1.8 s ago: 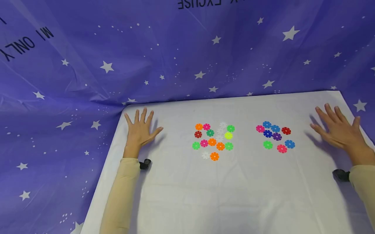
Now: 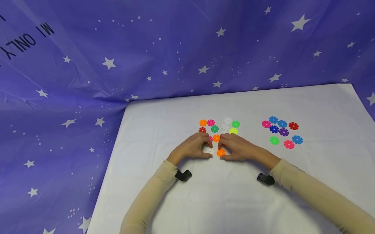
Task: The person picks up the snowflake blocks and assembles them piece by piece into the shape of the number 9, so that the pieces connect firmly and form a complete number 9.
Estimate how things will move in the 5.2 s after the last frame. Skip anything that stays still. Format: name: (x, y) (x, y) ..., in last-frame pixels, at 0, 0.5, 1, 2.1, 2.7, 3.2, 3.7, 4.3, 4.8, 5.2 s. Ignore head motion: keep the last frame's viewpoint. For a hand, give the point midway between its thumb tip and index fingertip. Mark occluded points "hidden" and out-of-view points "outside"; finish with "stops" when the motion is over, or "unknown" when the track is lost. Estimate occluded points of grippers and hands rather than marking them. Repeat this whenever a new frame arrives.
white snowflake block: (210, 152) (215, 138) (214, 137) (219, 137) (218, 140) (214, 138) stops
orange snowflake block: (221, 153) (224, 137) (223, 138) (225, 137) (223, 137) (219, 135) stops
orange snowflake block: (225, 143) (225, 143) (225, 143) (225, 143) (225, 143) (225, 143) (226, 143) (226, 133) stops
left hand: (211, 154) (215, 141) (214, 139) (220, 139) (222, 139) (220, 138) stops
right hand: (220, 154) (223, 139) (222, 139) (224, 136) (224, 136) (230, 138) (225, 145) (225, 135) stops

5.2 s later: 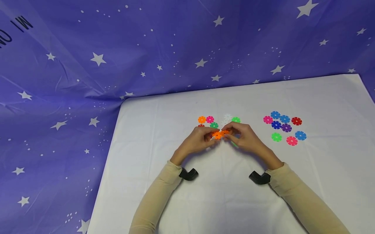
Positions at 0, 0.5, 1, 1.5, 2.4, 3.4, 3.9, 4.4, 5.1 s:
white snowflake block: (213, 138) hidden hidden hidden hidden hidden (211, 135) (207, 133) (208, 137)
light green snowflake block: (235, 143) (235, 143) (235, 143) (235, 143) (235, 143) (235, 143) (235, 143) (235, 143) (229, 137)
left hand: (217, 137) (218, 136) (219, 135) (219, 135) (218, 135) (217, 134) (220, 134) (215, 130) (216, 136)
right hand: (223, 135) (223, 135) (224, 135) (223, 135) (222, 132) (224, 129) (227, 131) (238, 145) (229, 138)

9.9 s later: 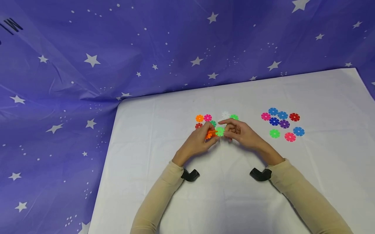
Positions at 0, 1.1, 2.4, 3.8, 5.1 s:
orange snowflake block: (209, 135) (206, 136) (207, 135) (205, 134) (208, 149)
yellow snowflake block: hidden (233, 127) (226, 130) (220, 130) (218, 134)
light green snowflake block: (234, 117) (234, 117) (234, 117) (234, 124) (224, 133)
right hand: (223, 129) (230, 130) (222, 132) (234, 124) (225, 132)

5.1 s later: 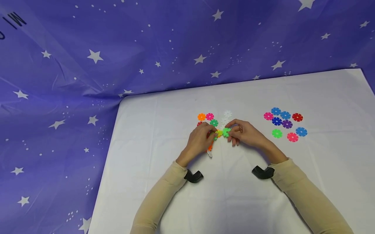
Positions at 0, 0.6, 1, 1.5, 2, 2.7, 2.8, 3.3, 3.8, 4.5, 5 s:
white snowflake block: (210, 154) (208, 153) (209, 152) (205, 155) (207, 156) (210, 157) (209, 157) (209, 157) (209, 158) (207, 158) (203, 159)
orange snowflake block: (210, 148) (210, 148) (210, 147) (202, 148) (204, 150) (205, 151) (205, 151) (205, 151) (205, 151) (202, 152) (198, 153)
yellow snowflake block: (220, 133) (219, 132) (220, 130) (212, 132) (213, 133) (212, 133) (212, 133) (212, 132) (213, 134) (208, 135) (208, 134)
light green snowflake block: (226, 132) (225, 132) (226, 129) (218, 129) (218, 131) (217, 131) (217, 130) (217, 129) (218, 131) (214, 133) (210, 132)
white snowflake block: (227, 129) (227, 129) (227, 129) (227, 129) (227, 133) (226, 130) (226, 130) (225, 129) (226, 132) (221, 133) (218, 133)
right hand: (227, 131) (226, 130) (227, 126) (225, 130) (228, 132) (227, 132) (227, 132) (226, 132) (226, 133) (226, 127) (226, 121)

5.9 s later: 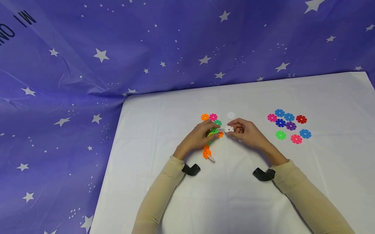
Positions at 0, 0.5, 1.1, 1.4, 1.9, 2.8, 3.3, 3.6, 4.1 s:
white snowflake block: (231, 115) (231, 115) (231, 115) (231, 115) (232, 115) (236, 133) stops
right hand: (228, 130) (228, 129) (226, 132) (225, 131) (231, 116) (236, 135) stops

